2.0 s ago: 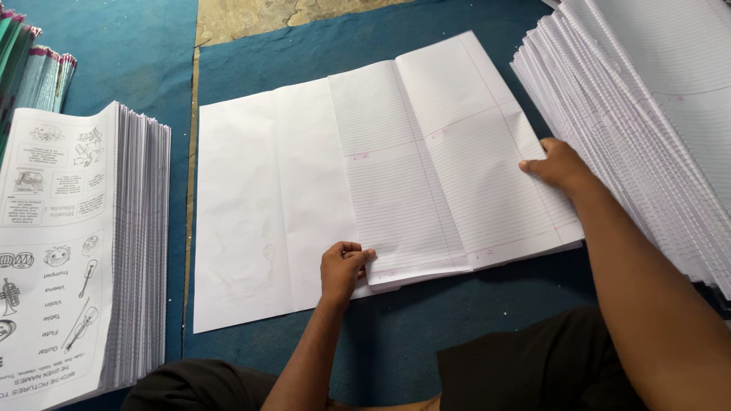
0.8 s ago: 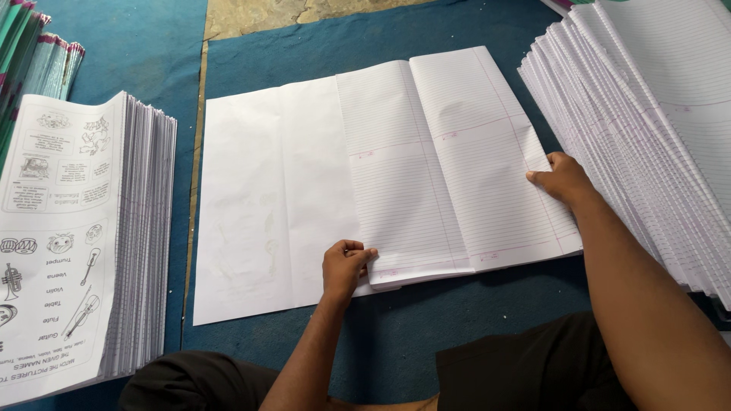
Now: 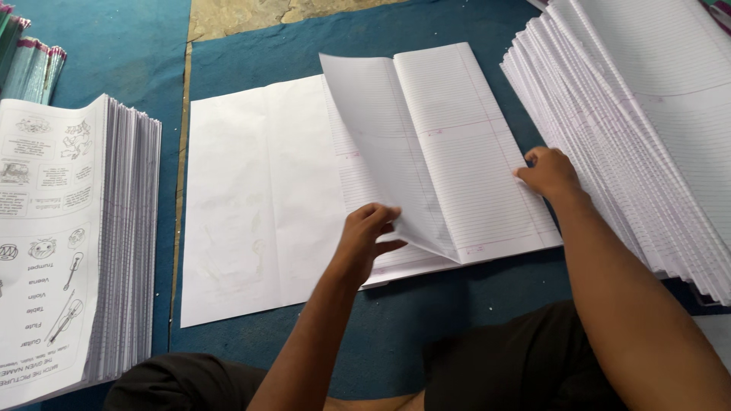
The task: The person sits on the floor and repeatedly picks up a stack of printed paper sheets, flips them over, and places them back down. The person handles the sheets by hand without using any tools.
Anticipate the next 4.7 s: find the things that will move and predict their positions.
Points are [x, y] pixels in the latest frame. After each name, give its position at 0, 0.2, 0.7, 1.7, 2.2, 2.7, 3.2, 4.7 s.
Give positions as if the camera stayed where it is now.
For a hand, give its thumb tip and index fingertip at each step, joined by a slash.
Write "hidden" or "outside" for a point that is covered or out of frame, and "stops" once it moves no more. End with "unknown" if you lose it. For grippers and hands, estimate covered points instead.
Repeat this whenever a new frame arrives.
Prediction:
bundle of ruled paper sheets: [428, 160] [430, 158] [446, 144] [472, 150] [469, 148] [462, 151] [459, 151] [390, 152]
left hand: [398, 209]/[401, 216] [432, 195]/[431, 205] [503, 184]/[499, 188] [455, 241]/[449, 241] [454, 231]/[454, 234] [441, 235]/[439, 239] [457, 236]/[453, 236] [375, 241]/[376, 239]
right hand: [511, 172]/[527, 161] [483, 155]/[500, 166] [483, 158]/[495, 165] [536, 181]/[539, 185] [527, 181]/[532, 188] [512, 199]/[522, 195] [509, 205]/[521, 197] [421, 197]/[424, 185]

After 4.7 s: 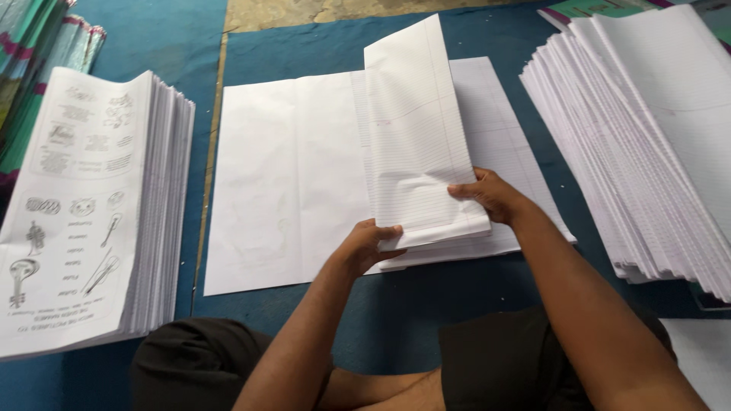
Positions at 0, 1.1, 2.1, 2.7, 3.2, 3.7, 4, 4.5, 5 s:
bundle of ruled paper sheets: [420, 143] [351, 161] [349, 161] [348, 162] [347, 161] [348, 162] [347, 161] [345, 161] [340, 160]
white sheet printed with instrument pictures: [295, 180] [262, 179] [260, 178] [256, 178] [256, 176] [257, 177] [262, 171] [263, 169] [256, 165]
left hand: [400, 227]/[398, 226] [226, 241]/[209, 243] [225, 230]/[218, 235] [227, 233]/[201, 219] [230, 234]/[203, 221] [217, 228]/[210, 230] [240, 220]/[230, 233] [251, 214]/[243, 227] [239, 192]/[249, 193]
right hand: [448, 188]/[449, 179] [379, 216]/[389, 208] [379, 218]/[389, 209] [377, 219]/[387, 209] [378, 219]/[387, 211] [377, 219]/[386, 210] [375, 216]/[383, 208] stops

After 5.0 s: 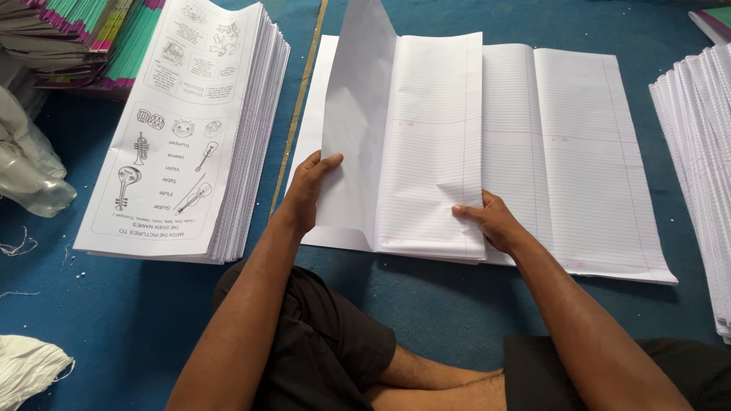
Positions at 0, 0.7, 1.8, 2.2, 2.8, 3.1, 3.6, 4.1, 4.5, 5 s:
white sheet printed with instrument pictures: [358, 131] [400, 133] [436, 144] [433, 142] [430, 140] [428, 139] [417, 139] [391, 131] [391, 126] [394, 132]
left hand: [342, 157]/[345, 159] [407, 165]/[408, 169] [431, 179]/[431, 190] [375, 183]/[368, 177] [390, 179]/[393, 184] [395, 194]/[395, 194] [381, 191]/[381, 189] [363, 180]/[364, 178] [362, 174]/[366, 173] [375, 189]/[378, 187]
right hand: [454, 209]/[461, 200] [452, 209]/[457, 201] [472, 181]/[457, 189] [456, 203]/[457, 191] [451, 202]/[453, 189] [449, 200]/[450, 187] [449, 190]/[441, 202] [441, 189]/[438, 199] [445, 150]/[442, 166] [426, 185]/[431, 185]

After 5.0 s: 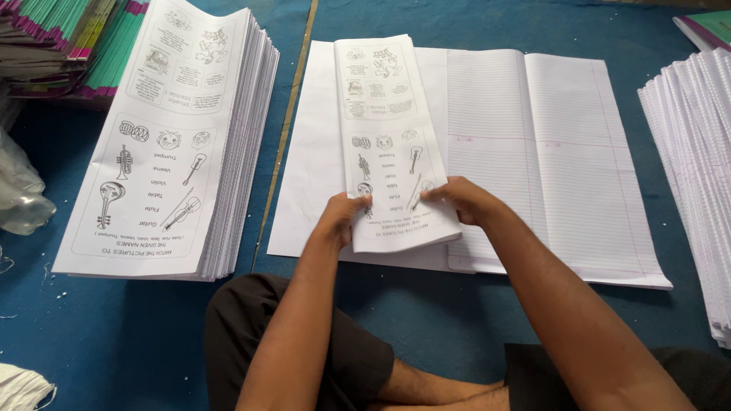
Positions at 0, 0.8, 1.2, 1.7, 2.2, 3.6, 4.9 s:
white sheet printed with instrument pictures: [388, 139] [400, 118] [409, 88] [430, 97] [433, 97] [424, 88] [189, 122]
left hand: [370, 197]/[373, 195] [358, 142]/[367, 146] [363, 75]/[367, 65] [381, 95]/[388, 96] [380, 123]/[387, 130] [381, 159]/[385, 162] [145, 154]/[141, 147]
right hand: [421, 193]/[426, 192] [441, 192]/[436, 178] [447, 179]/[446, 161] [470, 104]/[476, 93] [467, 127]/[469, 114] [453, 162]/[449, 148] [226, 173]/[234, 161]

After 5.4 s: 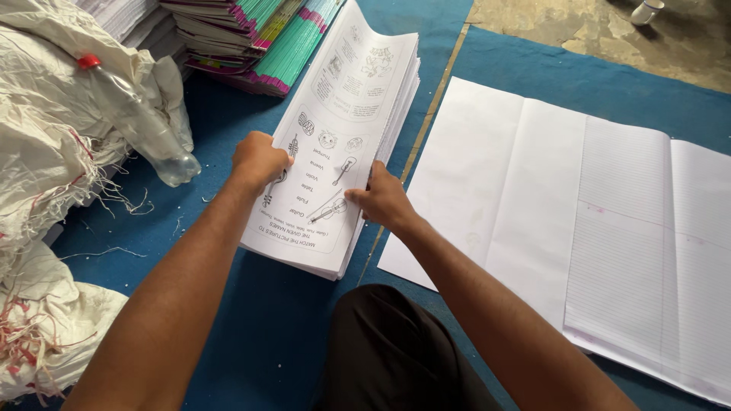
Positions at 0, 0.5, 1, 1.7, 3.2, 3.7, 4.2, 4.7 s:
white sheet printed with instrument pictures: [333, 139] [331, 139] [330, 137] [335, 137] [312, 134] stops
left hand: [289, 161]/[283, 155] [285, 136]/[271, 142] [281, 140]/[277, 144] [285, 141]/[275, 143] [562, 287]/[547, 269] [554, 293]/[546, 270] [543, 289]/[540, 270] [548, 287]/[546, 273]
right hand: [346, 192]/[366, 175] [344, 194]/[383, 165] [343, 193]/[385, 165] [344, 194]/[383, 165] [569, 290]/[583, 295] [559, 299]/[581, 295] [552, 317]/[577, 301] [583, 308]/[592, 315]

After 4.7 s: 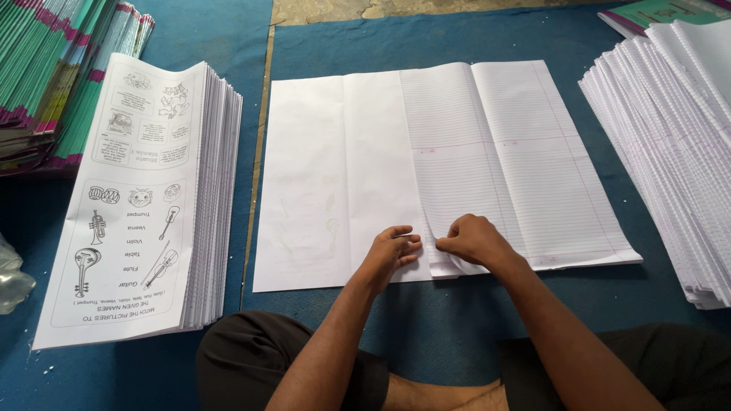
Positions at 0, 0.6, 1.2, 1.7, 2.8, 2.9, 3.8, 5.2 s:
bundle of ruled paper sheets: [499, 163] [497, 165] [498, 164] [497, 164] [493, 165] [493, 165] [488, 168] [477, 168]
left hand: [408, 242]/[409, 229] [428, 247]/[431, 239] [435, 249]/[447, 258] [441, 252]/[447, 251] [428, 209]/[434, 237] [435, 206]/[434, 228] [444, 221]/[436, 231] [440, 221]/[431, 229]
right hand: [441, 247]/[453, 248] [462, 236]/[470, 240] [453, 261]/[458, 263] [458, 254]/[457, 255] [472, 241]/[478, 246] [474, 241]/[478, 247] [528, 212]/[536, 209] outside

